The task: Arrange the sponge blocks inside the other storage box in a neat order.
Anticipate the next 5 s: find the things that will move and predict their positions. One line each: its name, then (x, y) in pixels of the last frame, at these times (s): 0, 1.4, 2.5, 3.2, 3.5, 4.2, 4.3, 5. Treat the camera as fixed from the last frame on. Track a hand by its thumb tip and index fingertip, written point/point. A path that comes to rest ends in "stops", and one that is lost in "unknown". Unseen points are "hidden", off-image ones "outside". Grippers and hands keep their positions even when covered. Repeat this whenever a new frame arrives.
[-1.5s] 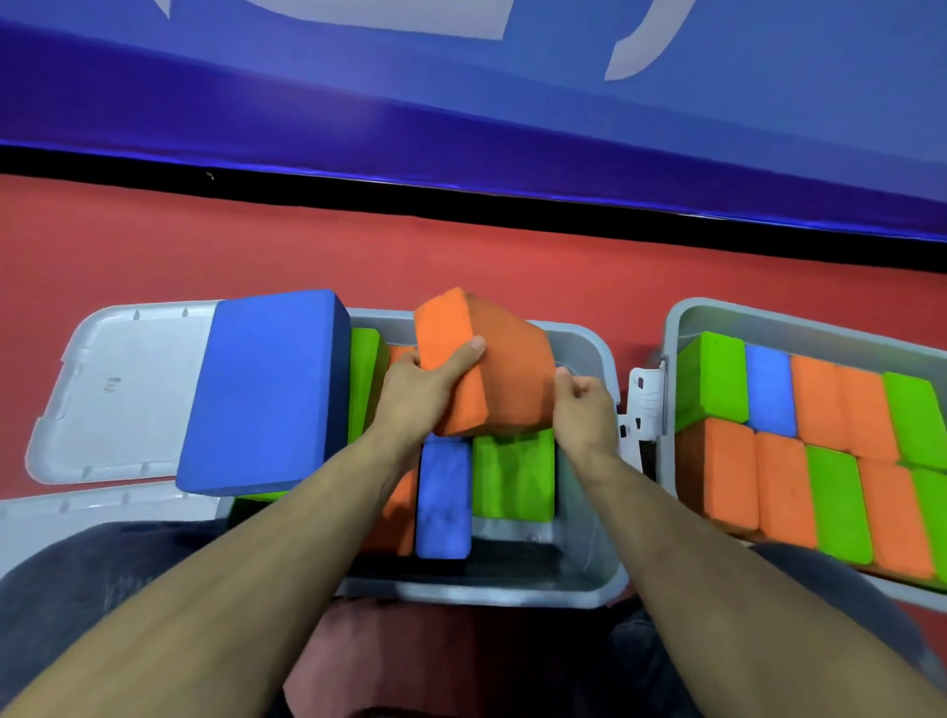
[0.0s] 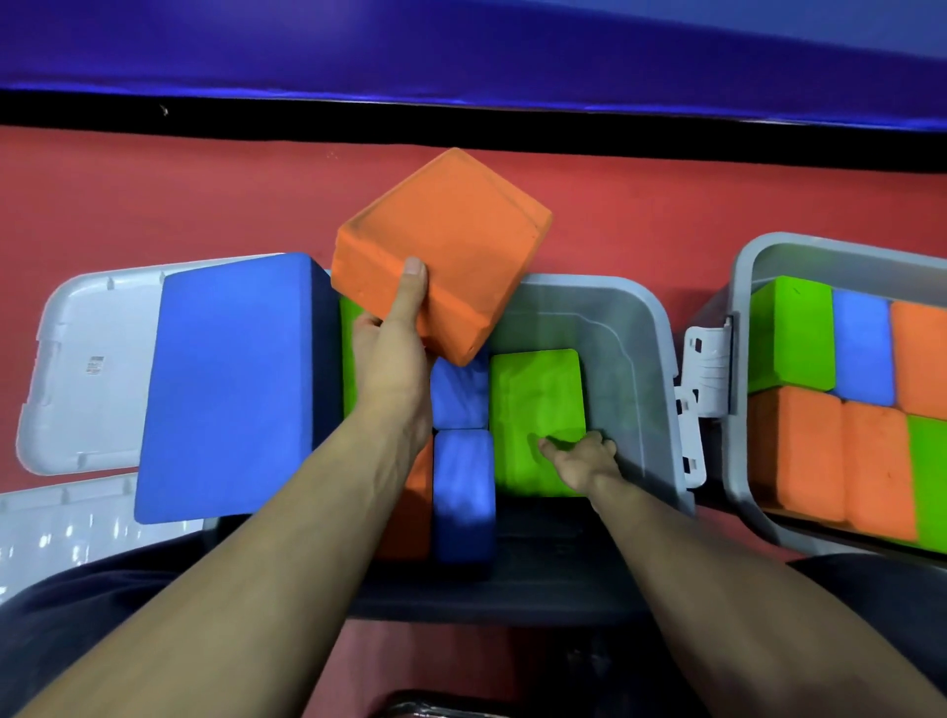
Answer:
orange sponge block: (442, 252) (457, 255) (429, 252) (404, 240) (399, 239) (391, 220) (391, 221) (391, 235)
green sponge block: (537, 419) (541, 421) (521, 444) (543, 427) (542, 419) (519, 382) (518, 376) (516, 374)
left hand: (424, 265)/(428, 276) (435, 260)/(438, 274) (407, 257)/(415, 271) (384, 239)/(389, 251) (380, 237)/(378, 256) (366, 227)/(371, 241) (364, 225)/(367, 242) (360, 240)/(361, 261)
right hand: (539, 433)/(592, 436) (542, 445)/(572, 442) (505, 473)/(525, 498) (530, 451)/(560, 467) (549, 383)/(582, 410) (501, 371)/(520, 372) (505, 372)/(523, 376) (507, 358)/(516, 373)

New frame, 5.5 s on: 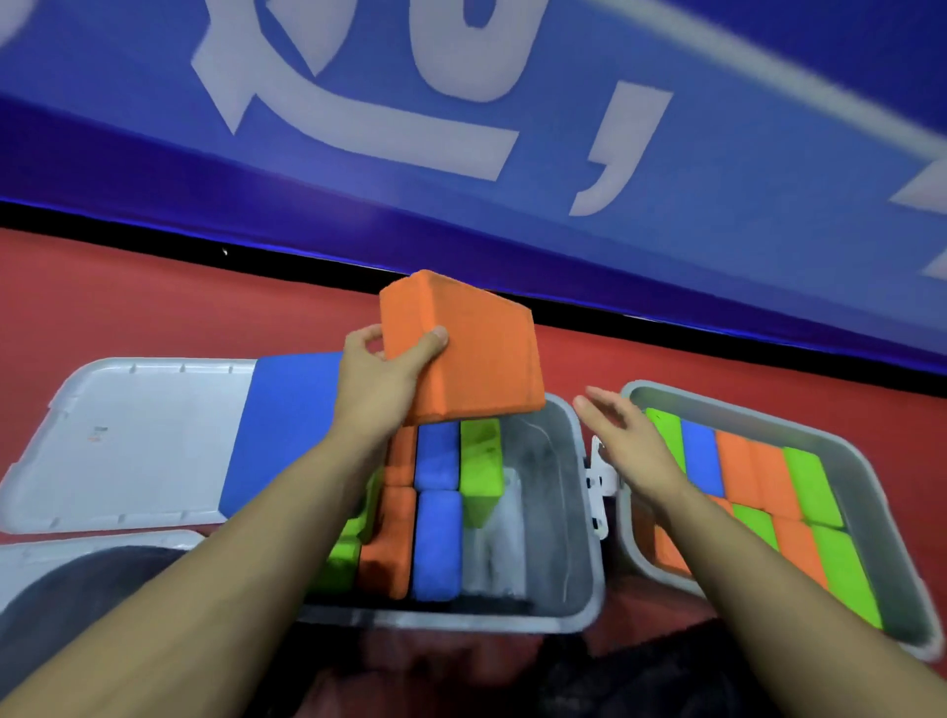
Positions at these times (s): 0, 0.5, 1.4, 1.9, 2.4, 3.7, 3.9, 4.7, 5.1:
orange sponge block: (462, 351) (526, 486) (538, 522) (497, 537) (483, 552) stops
blue sponge block: (284, 425) (284, 425) (284, 425) (284, 425) (284, 425) (313, 434) (305, 432) (372, 416) (441, 401)
green sponge block: (364, 511) (364, 511) (364, 511) (364, 511) (364, 511) (364, 511) (364, 511) (368, 518) (425, 506)
left hand: (447, 329)/(395, 326) (531, 464)/(512, 443) (521, 487)/(512, 479) (495, 525)/(484, 509) (472, 528)/(453, 538) (295, 415)/(262, 408) (289, 458)/(265, 467) (354, 433)/(321, 434) (425, 418)/(391, 419)
right hand: (577, 398)/(579, 388) (542, 450)/(533, 472) (537, 471)/(549, 515) (500, 509)/(503, 522) (483, 528)/(486, 531) (400, 466)/(420, 438) (356, 473)/(384, 442) (370, 451)/(394, 461) (447, 432)/(455, 435)

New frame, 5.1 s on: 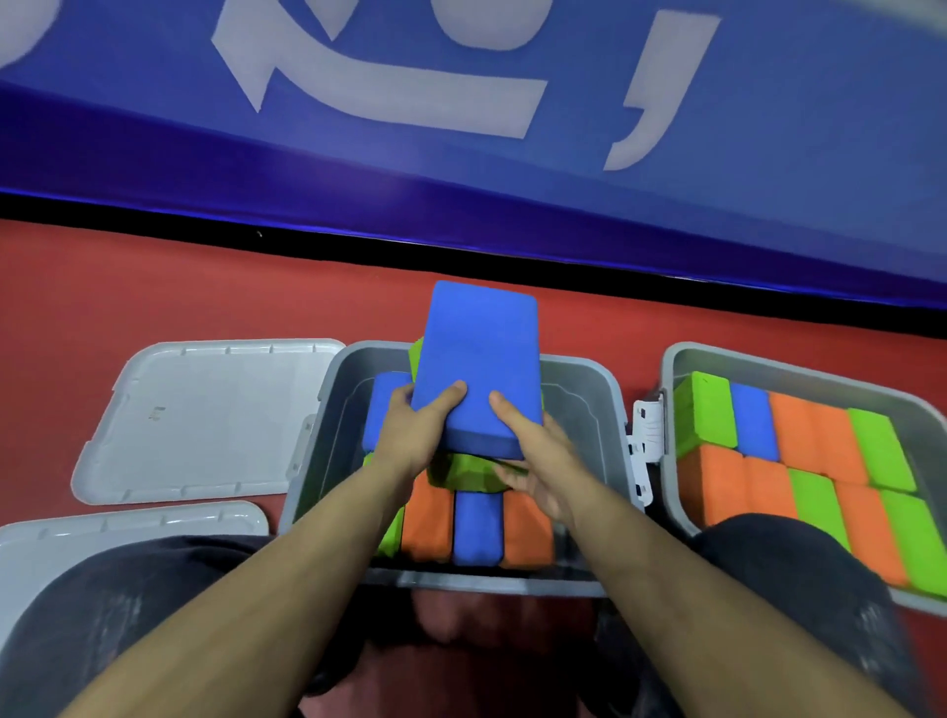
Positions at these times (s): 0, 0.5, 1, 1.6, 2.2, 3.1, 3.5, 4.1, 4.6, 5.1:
blue sponge block: (478, 366) (566, 328) (633, 359) (594, 403) (565, 399) (558, 404) stops
green sponge block: (466, 471) (428, 406) (428, 406) (428, 406) (428, 406) (428, 406) (436, 422) (614, 422) (618, 479) (603, 487)
left hand: (462, 382)/(429, 386) (551, 350)/(541, 365) (565, 396)/(539, 396) (523, 427)/(481, 379) (498, 430)/(457, 389) (493, 428)/(456, 389) (445, 431)/(382, 451) (627, 379)/(597, 425) (628, 430)/(594, 484) (615, 461)/(585, 498)
right hand: (486, 395)/(494, 400) (597, 368)/(596, 354) (618, 361)/(670, 368) (579, 379)/(618, 388) (551, 374)/(586, 388) (544, 394)/(577, 399) (482, 418)/(479, 441) (633, 378)/(650, 355) (624, 412)/(617, 403) (614, 446)/(595, 436)

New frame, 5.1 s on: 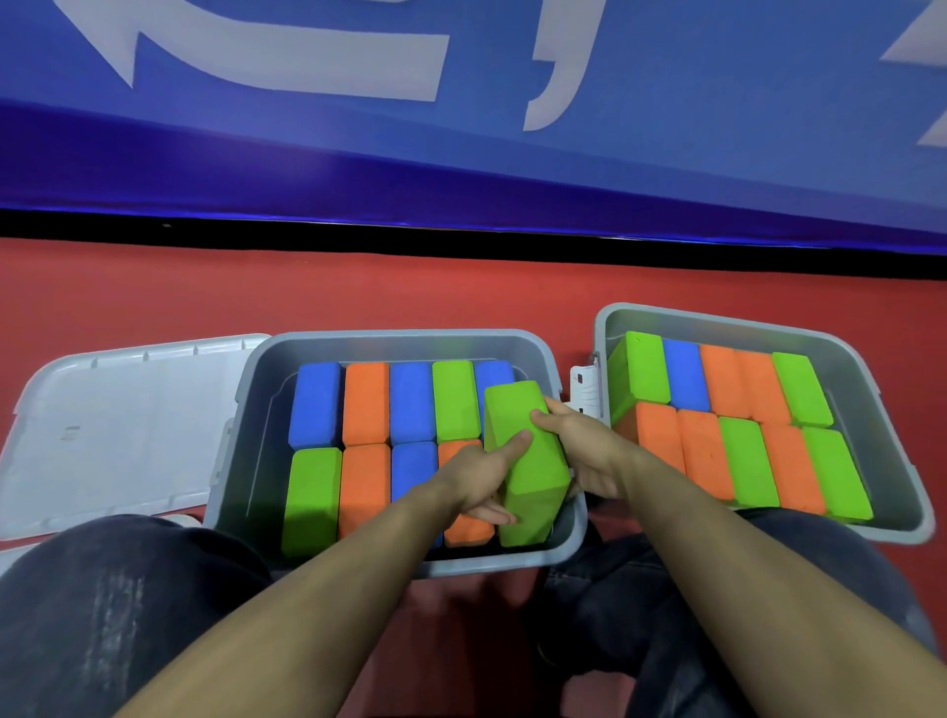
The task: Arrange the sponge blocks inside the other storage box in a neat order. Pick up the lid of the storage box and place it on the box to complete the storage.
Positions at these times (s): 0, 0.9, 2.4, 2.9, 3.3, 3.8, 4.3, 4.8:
green sponge block: (527, 459) (519, 472) (508, 481) (508, 480) (508, 479) (501, 498) stops
left hand: (535, 432)/(514, 471) (524, 470)/(504, 495) (388, 465)/(324, 432) (390, 465)/(325, 432) (391, 463)/(325, 430) (387, 445)/(346, 413) (266, 351)/(228, 311) (147, 392)/(130, 407)
right hand: (535, 417)/(517, 409) (516, 447)/(523, 440) (494, 448)/(515, 424) (495, 444)/(520, 419) (497, 443)/(520, 419) (472, 423)/(491, 393) (322, 369)/(337, 323) (213, 375)/(226, 332)

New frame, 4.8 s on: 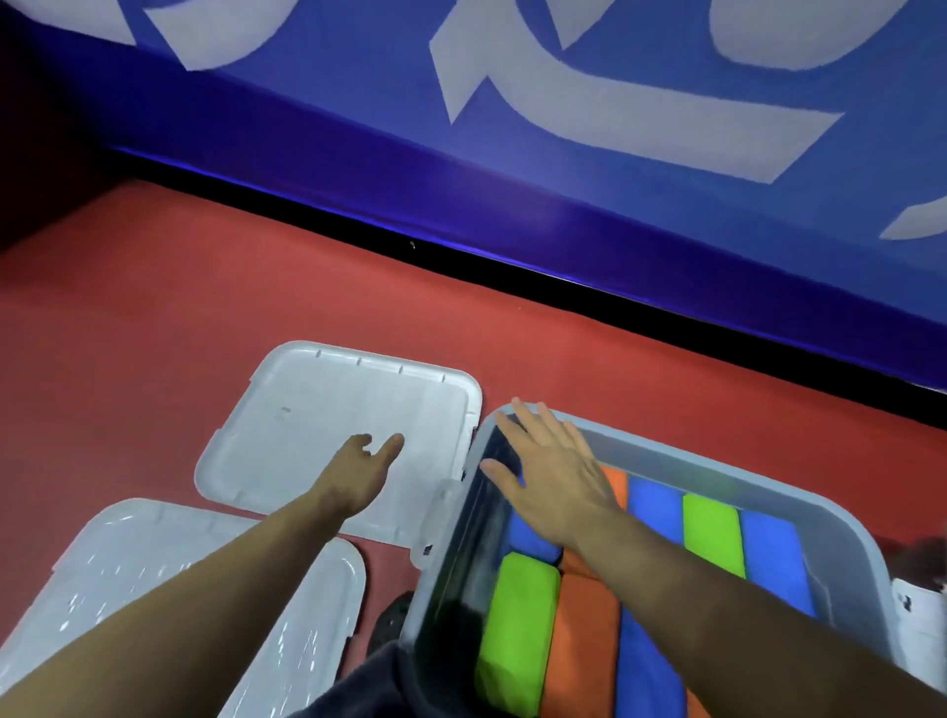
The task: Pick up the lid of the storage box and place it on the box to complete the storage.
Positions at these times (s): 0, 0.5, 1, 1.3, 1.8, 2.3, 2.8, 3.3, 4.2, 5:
light gray plastic box lid: (340, 437) (340, 437) (346, 438) (339, 435) (313, 386) (577, 256) (941, 453) (720, 595) (670, 620) (665, 632)
left hand: (396, 436)/(367, 437) (389, 488)/(392, 532) (361, 505)/(396, 531) (342, 500)/(385, 508) (246, 425)/(276, 453) (431, 339)/(381, 370) (750, 539)/(625, 482) (615, 681)/(543, 599) (525, 618)/(438, 553) (473, 589)/(426, 585)
right hand: (482, 456)/(496, 402) (426, 457)/(439, 410) (422, 457)/(437, 414) (420, 460)/(437, 413) (447, 436)/(460, 382) (652, 415)/(689, 284) outside outside outside outside

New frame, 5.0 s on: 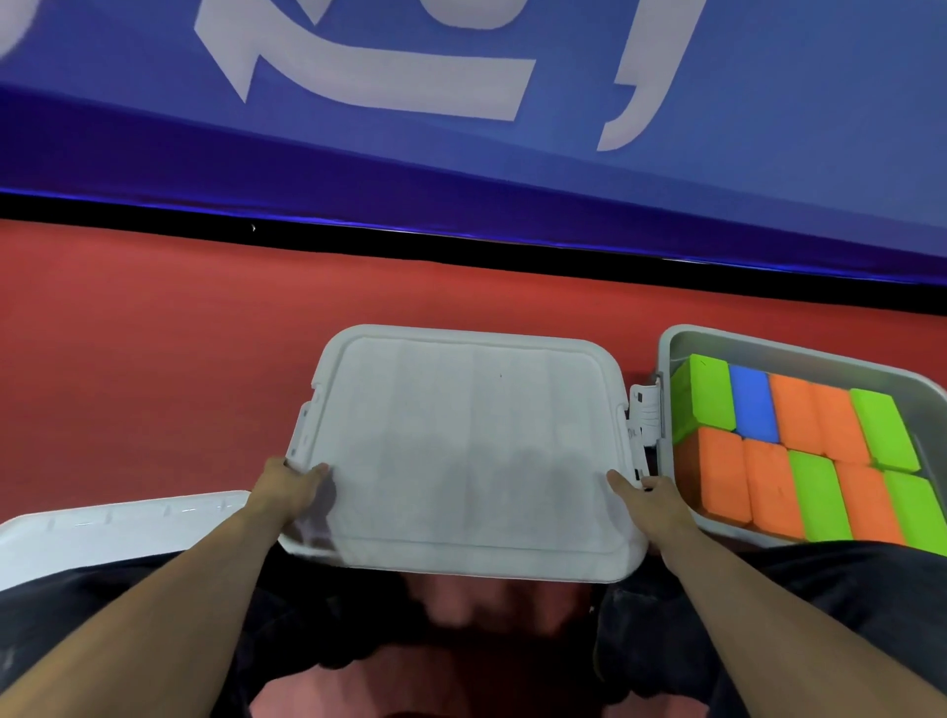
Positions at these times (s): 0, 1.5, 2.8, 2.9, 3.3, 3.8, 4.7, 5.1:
light gray plastic box lid: (468, 452) (467, 449) (466, 447) (466, 448) (463, 448) (465, 450) (496, 278) (493, 269)
gray plastic storage box: (468, 481) (468, 481) (468, 481) (468, 481) (468, 481) (463, 485) (490, 321) (486, 329)
left hand: (328, 467)/(294, 480) (306, 461)/(302, 451) (301, 463)/(295, 447) (302, 462)/(298, 448) (301, 462)/(296, 450) (344, 486)/(299, 512) (398, 297)/(388, 306) (411, 300)/(381, 302)
right hand: (613, 476)/(632, 487) (621, 446)/(609, 467) (604, 466)/(630, 443) (605, 468)/(633, 440) (592, 470)/(629, 442) (569, 505)/(645, 486) (573, 320)/(617, 321) (603, 352)/(645, 341)

